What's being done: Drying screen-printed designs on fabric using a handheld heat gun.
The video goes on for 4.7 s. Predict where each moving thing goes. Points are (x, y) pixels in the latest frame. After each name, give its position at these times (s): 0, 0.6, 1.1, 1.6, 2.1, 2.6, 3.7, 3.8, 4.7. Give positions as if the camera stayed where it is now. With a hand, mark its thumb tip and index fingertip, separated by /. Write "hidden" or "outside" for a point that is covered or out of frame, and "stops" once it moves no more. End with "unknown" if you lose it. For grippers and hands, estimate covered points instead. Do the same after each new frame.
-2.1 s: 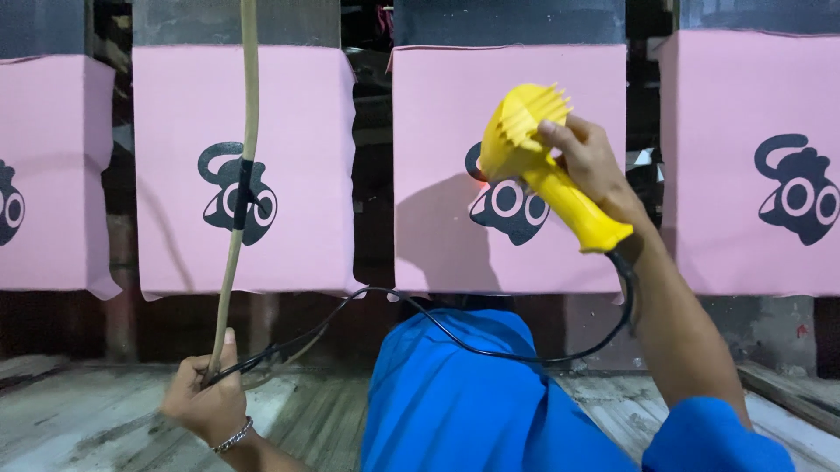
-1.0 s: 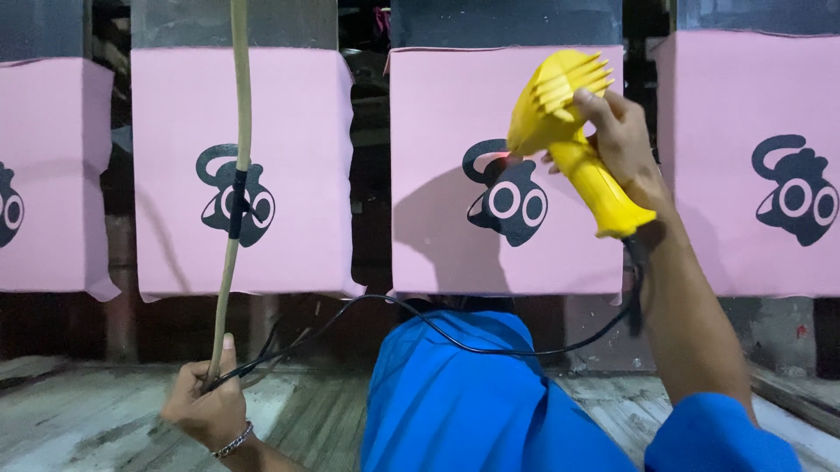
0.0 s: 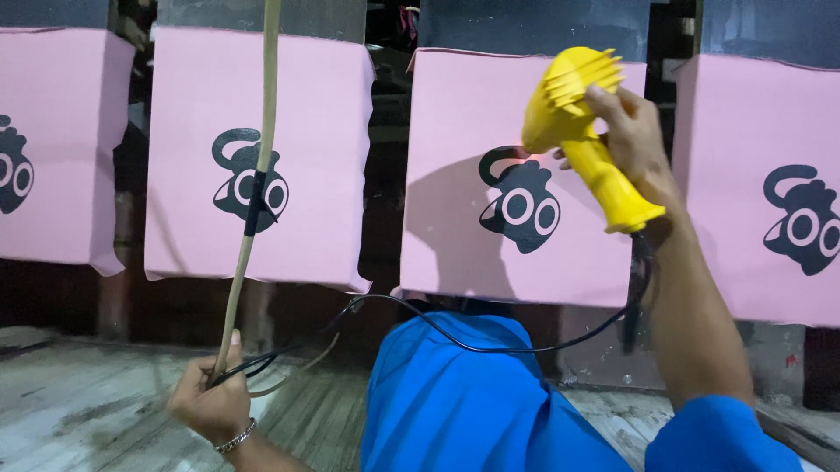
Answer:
yellow heat gun: (580, 128) (540, 170) (532, 143) (547, 144) (570, 132) (576, 143) (553, 206) (549, 227) (591, 275)
beige and black power cord with taped splice: (224, 344) (222, 344) (220, 350) (222, 354) (221, 345) (225, 342) (229, 337) (229, 335) (233, 316)
left hand: (234, 337)/(228, 365) (232, 335)/(225, 370) (228, 340)/(222, 374) (229, 344)/(226, 379) (231, 339)/(222, 372) (235, 333)/(226, 369) (241, 326)/(233, 361) (241, 325)/(232, 360) (246, 309)/(235, 345)
right hand: (588, 90)/(577, 100) (535, 138)/(521, 144) (533, 105)/(522, 114) (548, 103)/(536, 114) (578, 90)/(562, 95) (591, 101)/(570, 114) (562, 173)/(542, 168) (549, 199)/(538, 200) (595, 248)/(576, 243)

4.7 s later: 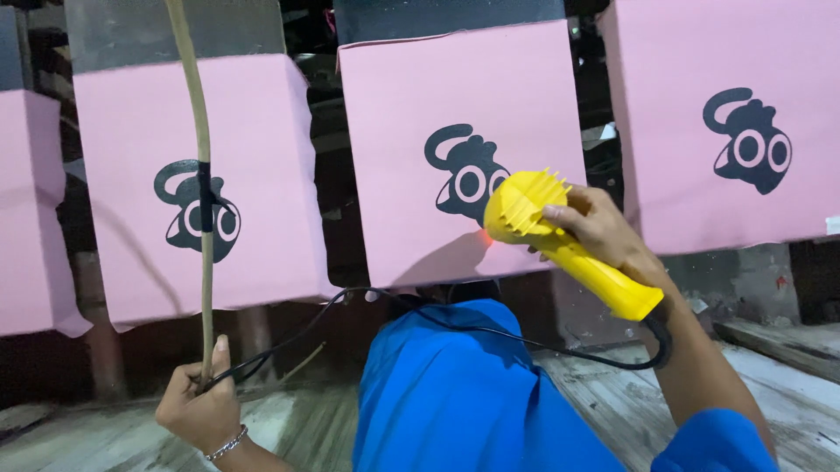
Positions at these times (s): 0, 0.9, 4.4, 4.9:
yellow heat gun: (549, 233) (590, 168) hidden (469, 237)
beige and black power cord with taped splice: (207, 349) (214, 353) hidden (380, 267)
right hand: (545, 206)/(531, 206) (595, 131)/(571, 133) outside outside/(466, 336)

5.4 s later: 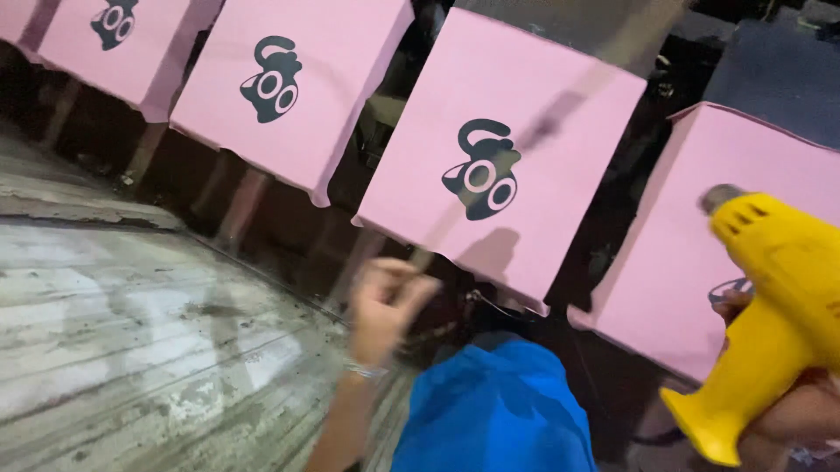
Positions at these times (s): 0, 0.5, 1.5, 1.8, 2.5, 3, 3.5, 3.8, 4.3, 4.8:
yellow heat gun: (781, 302) (541, 195) (508, 202) (515, 214) (519, 214) (475, 189) (485, 182) (477, 167) (465, 172) (487, 139)
beige and black power cord with taped splice: (423, 258) (186, 206) (192, 146) (197, 133) (188, 133) (187, 137) (192, 140) (196, 140) (189, 134) (197, 133)
left hand: (433, 286)/(420, 272) (196, 217)/(195, 220) (199, 157)/(194, 158) (204, 143)/(197, 147) (198, 142)/(189, 146) (193, 146)/(187, 153) (200, 149)/(193, 154) (203, 147)/(195, 151) (195, 142)/(186, 147) (204, 141)/(196, 147)
right hand: (653, 401)/(620, 339) (548, 181)/(532, 177) (521, 181)/(530, 179) (526, 197)/(529, 200) (528, 197)/(530, 195) (478, 168)/(484, 163) (483, 153)/(497, 155) (475, 138)/(492, 139) (468, 141)/(475, 144) (492, 104)/(501, 105)

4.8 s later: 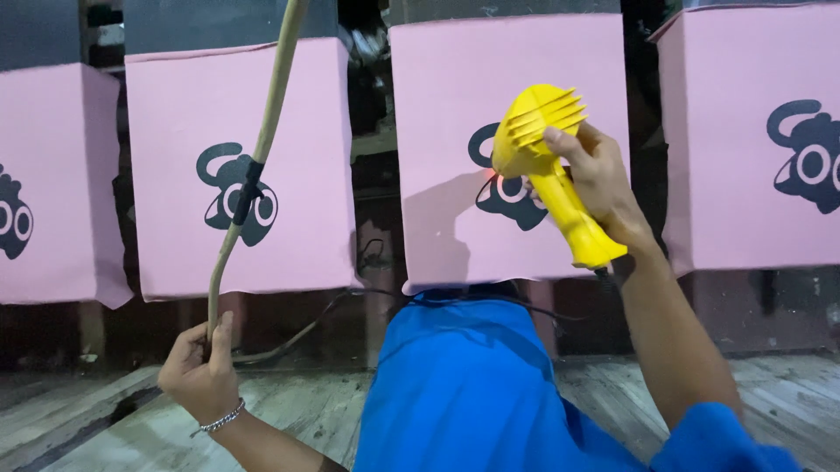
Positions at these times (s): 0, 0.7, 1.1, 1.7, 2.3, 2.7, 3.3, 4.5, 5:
yellow heat gun: (547, 164) (562, 160) (576, 178) (608, 216) (613, 194) (606, 169) (636, 191) (614, 142) (585, 133)
beige and black power cord with taped splice: (213, 312) (220, 309) (222, 302) (229, 293) (227, 290) (223, 293) (222, 289) (217, 299) (220, 305)
left hand: (224, 316)/(219, 326) (231, 315)/(225, 323) (235, 307)/(226, 314) (242, 298)/(232, 303) (241, 296)/(231, 303) (237, 298)/(228, 307) (235, 297)/(226, 307) (230, 306)/(223, 317) (234, 311)/(226, 318)
right hand: (551, 131)/(532, 124) (564, 129)/(552, 126) (581, 148)/(563, 142) (612, 193)/(594, 183) (629, 167)/(607, 162) (627, 144)/(606, 139) (656, 159)/(630, 151) (633, 104)/(612, 110) (604, 97)/(586, 108)

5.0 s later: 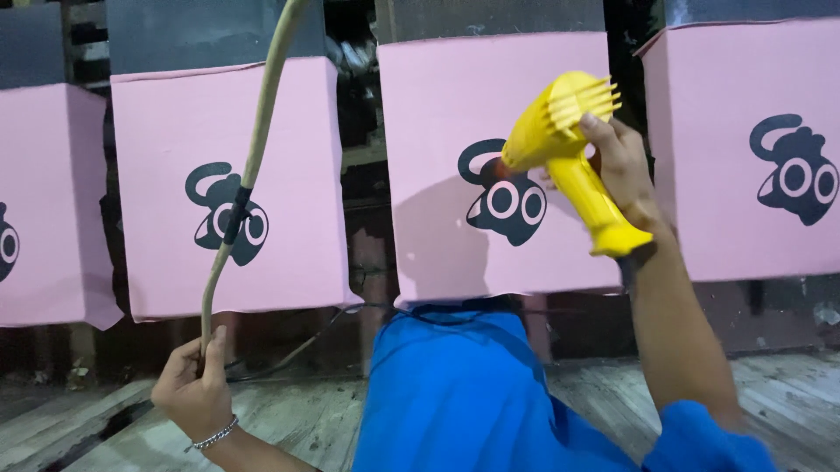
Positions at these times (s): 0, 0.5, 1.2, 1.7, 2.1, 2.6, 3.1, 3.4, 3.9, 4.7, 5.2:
yellow heat gun: (567, 151) (569, 137) (568, 148) (518, 170) (503, 164) (496, 137) (495, 137) (541, 118) (538, 111) (517, 164) (231, 254)
beige and black power cord with taped splice: (206, 325) (206, 330) (206, 331) (206, 336) (207, 338) (201, 333) (197, 339) (196, 346) (202, 354) (131, 359) outside
left hand: (220, 331)/(212, 338) (219, 337)/(212, 346) (219, 336)/(211, 344) (220, 341)/(213, 350) (220, 343)/(214, 352) (214, 341)/(209, 351) (209, 347)/(202, 355) (210, 356)/(203, 364) (217, 359)/(210, 369) (140, 363)/(144, 374) outside
right hand: (584, 117)/(568, 125) (576, 102)/(564, 101) (570, 115)/(557, 108) (518, 140)/(506, 141) (502, 134)/(488, 134) (492, 102)/(485, 97) (492, 99)/(483, 94) (548, 80)/(540, 78) (542, 76)/(533, 75) (513, 147)/(488, 138) (210, 235)/(236, 222)

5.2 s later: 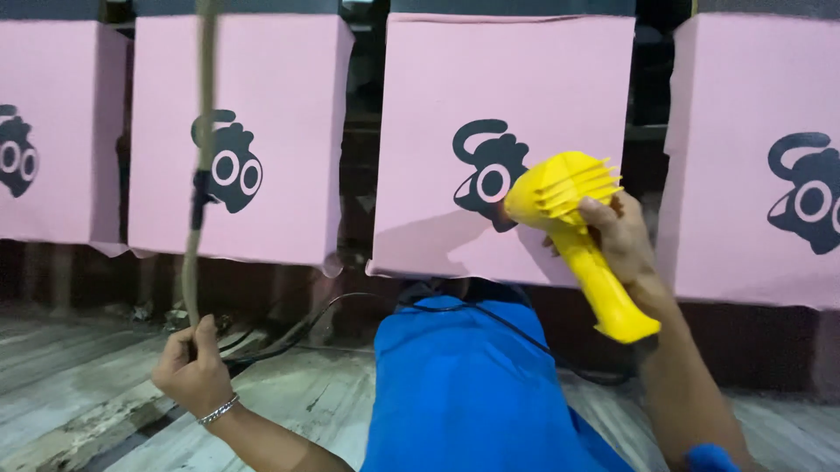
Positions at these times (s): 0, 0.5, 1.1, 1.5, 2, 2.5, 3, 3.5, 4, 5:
yellow heat gun: (568, 223) (562, 238) (554, 239) (534, 227) (578, 233) (523, 223) (525, 196) (502, 208) (496, 176) (569, 178)
beige and black power cord with taped splice: (193, 312) (172, 284) (183, 269) (190, 272) (176, 273) (178, 282) (187, 280) (187, 279) (180, 283) (191, 269)
left hand: (205, 319)/(210, 337) (185, 289)/(185, 306) (196, 273)/(196, 293) (202, 276)/(198, 292) (190, 274)/(188, 292) (191, 284)/(187, 301) (200, 283)/(198, 299) (199, 283)/(197, 302) (193, 286)/(190, 303) (206, 275)/(201, 290)
right hand: (579, 199)/(557, 189) (574, 211)/(553, 204) (563, 216)/(547, 213) (542, 201)/(526, 196) (580, 207)/(568, 202) (531, 196)/(511, 189) (527, 168)/(519, 159) (502, 185)/(488, 176) (496, 145)/(489, 129) (578, 145)/(569, 142)

